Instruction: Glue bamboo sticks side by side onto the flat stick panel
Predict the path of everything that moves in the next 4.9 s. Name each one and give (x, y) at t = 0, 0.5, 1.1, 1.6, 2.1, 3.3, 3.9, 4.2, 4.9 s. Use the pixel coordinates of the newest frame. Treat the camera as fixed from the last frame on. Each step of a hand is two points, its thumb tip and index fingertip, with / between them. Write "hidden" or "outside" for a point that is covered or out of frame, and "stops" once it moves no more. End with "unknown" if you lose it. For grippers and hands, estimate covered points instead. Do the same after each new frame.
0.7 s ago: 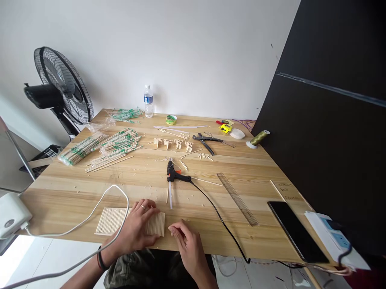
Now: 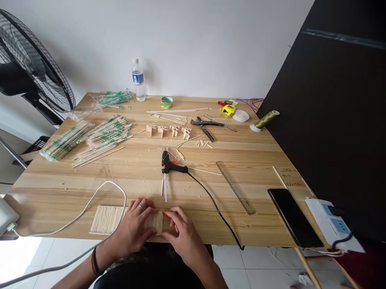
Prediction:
left hand: (152, 227)/(158, 214) (151, 224)/(159, 209) (163, 224)/(159, 205) (162, 224)/(159, 204) (158, 219)/(158, 203) (159, 221)/(158, 210) (157, 219)/(160, 209) (158, 218)/(159, 214) (158, 218)/(158, 216)
right hand: (166, 232)/(161, 216) (165, 232)/(161, 216) (164, 232)/(159, 213) (165, 229)/(160, 213) (163, 228)/(158, 213) (164, 223)/(161, 214) (167, 217)/(163, 221) stops

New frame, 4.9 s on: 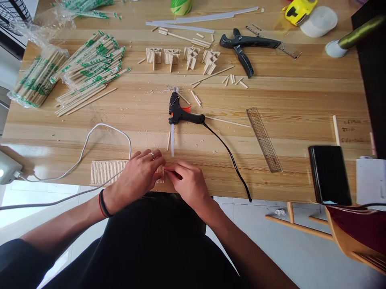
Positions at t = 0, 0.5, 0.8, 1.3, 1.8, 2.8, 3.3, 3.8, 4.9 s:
small scrap of dried hot glue: hidden hidden hidden hidden (161, 173) (163, 175) (169, 178) (163, 179) (165, 175)
left hand: (161, 172)/(161, 170) (162, 173)/(163, 170) (161, 176)/(161, 178) (160, 175)/(161, 179) (158, 172)/(157, 175) (162, 175)/(162, 177) (169, 180)/(172, 182) (161, 179)/(165, 181) (160, 182)/(168, 177)
right hand: (168, 169)/(162, 173) (167, 169)/(163, 171) (167, 170)/(163, 172) (164, 172)/(163, 178) (163, 171)/(162, 175) (164, 176)/(162, 181) (170, 175)/(169, 179) (158, 180)/(157, 183) (168, 177)/(165, 180)

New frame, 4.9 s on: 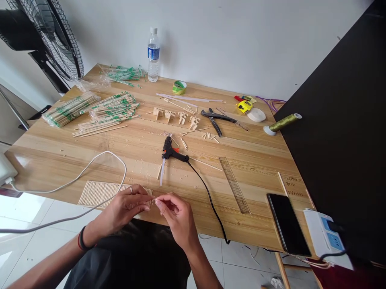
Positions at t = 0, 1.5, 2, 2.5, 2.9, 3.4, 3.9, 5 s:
small scrap of dried hot glue: (154, 199) (150, 204) (153, 207) (151, 207) (153, 211) (152, 214) (150, 220) (150, 225)
left hand: (149, 206)/(156, 202) (147, 203)/(150, 196) (152, 208)/(156, 205) (150, 205)/(150, 210) (155, 207)/(149, 211) (152, 209)/(146, 215) (153, 221)/(144, 225) (150, 227)/(150, 224)
right hand: (157, 201)/(154, 204) (149, 204)/(148, 208) (153, 206)/(148, 208) (154, 209)/(148, 208) (154, 211)/(150, 211) (158, 212)/(156, 212) (151, 219)/(146, 222) (150, 226)/(149, 229)

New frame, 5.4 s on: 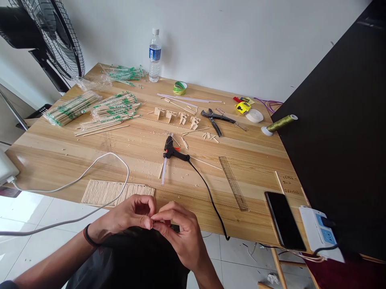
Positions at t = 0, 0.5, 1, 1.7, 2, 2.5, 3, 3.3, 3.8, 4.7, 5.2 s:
small scrap of dried hot glue: (151, 220) (154, 218) (154, 222) (151, 224) (151, 220) (151, 223) (164, 208) (163, 201) (158, 204) (161, 212) (161, 207)
left hand: (153, 227)/(149, 220) (152, 221)/(146, 217) (154, 223)/(149, 218) (151, 225)/(150, 218) (152, 221)/(148, 216) (153, 222)/(148, 215) (153, 213)/(151, 209) (155, 209)/(158, 203) (153, 203)/(160, 204) (160, 209)/(162, 215) (159, 203)/(160, 212)
right hand: (152, 224)/(150, 223) (160, 219)/(159, 223) (158, 222)/(157, 229) (152, 226)/(151, 230) (152, 221)/(151, 225) (151, 225)/(154, 230) (169, 207)/(167, 212) (168, 203)/(163, 203) (164, 203)/(156, 210) (161, 210)/(162, 217) (162, 205)/(164, 216)

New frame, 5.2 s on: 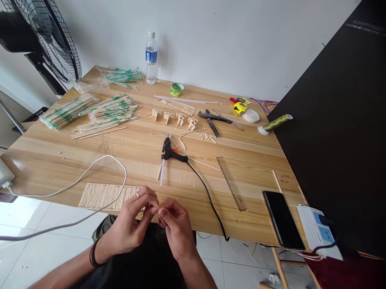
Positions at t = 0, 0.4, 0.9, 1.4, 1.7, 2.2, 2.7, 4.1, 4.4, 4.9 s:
small scrap of dried hot glue: (159, 209) (165, 212) hidden hidden hidden hidden hidden (149, 159) stops
left hand: (156, 205)/(158, 215) (162, 211)/(165, 217) (153, 215)/(156, 216) (144, 211)/(143, 214) (146, 209)/(144, 213) (142, 173)/(143, 180) (145, 151)/(146, 154) (149, 157)/(149, 161) stops
right hand: (159, 207)/(163, 218) (172, 216)/(171, 224) (142, 215)/(144, 212) (148, 210)/(148, 215) (150, 208)/(150, 213) (143, 183)/(144, 185) (144, 151)/(140, 151) (150, 157)/(151, 161) (151, 155)/(151, 160) (150, 157)/(144, 155)

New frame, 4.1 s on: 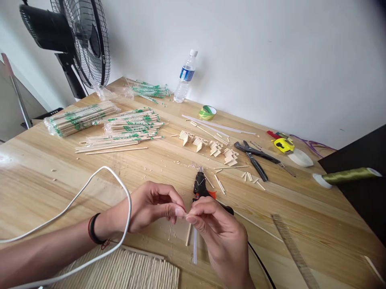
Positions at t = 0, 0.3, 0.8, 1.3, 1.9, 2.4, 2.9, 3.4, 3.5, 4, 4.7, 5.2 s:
small scrap of dried hot glue: (185, 214) (186, 212) (184, 207) (181, 208) (177, 206) (180, 206) (183, 206) (179, 207) (177, 207) (175, 210) (180, 206) (176, 208)
left hand: (185, 211)/(183, 217) (187, 209)/(183, 214) (185, 205)/(181, 212) (184, 207)/(181, 217) (172, 205)/(171, 216) (173, 193)/(173, 202) (180, 207)/(181, 210) (173, 203)/(175, 210) (171, 202)/(172, 211) (172, 209)/(169, 211) (180, 206)/(178, 215) (174, 206)/(170, 214)
right hand: (188, 213)/(190, 220) (191, 209)/(188, 218) (186, 209)/(176, 205) (187, 212)/(179, 209) (182, 212)/(171, 206) (191, 212)/(183, 209) (189, 209)/(182, 205) (182, 211)/(174, 204) (180, 212)/(172, 205) (180, 217)/(174, 209) (187, 211)/(180, 204) (180, 214)/(173, 205)

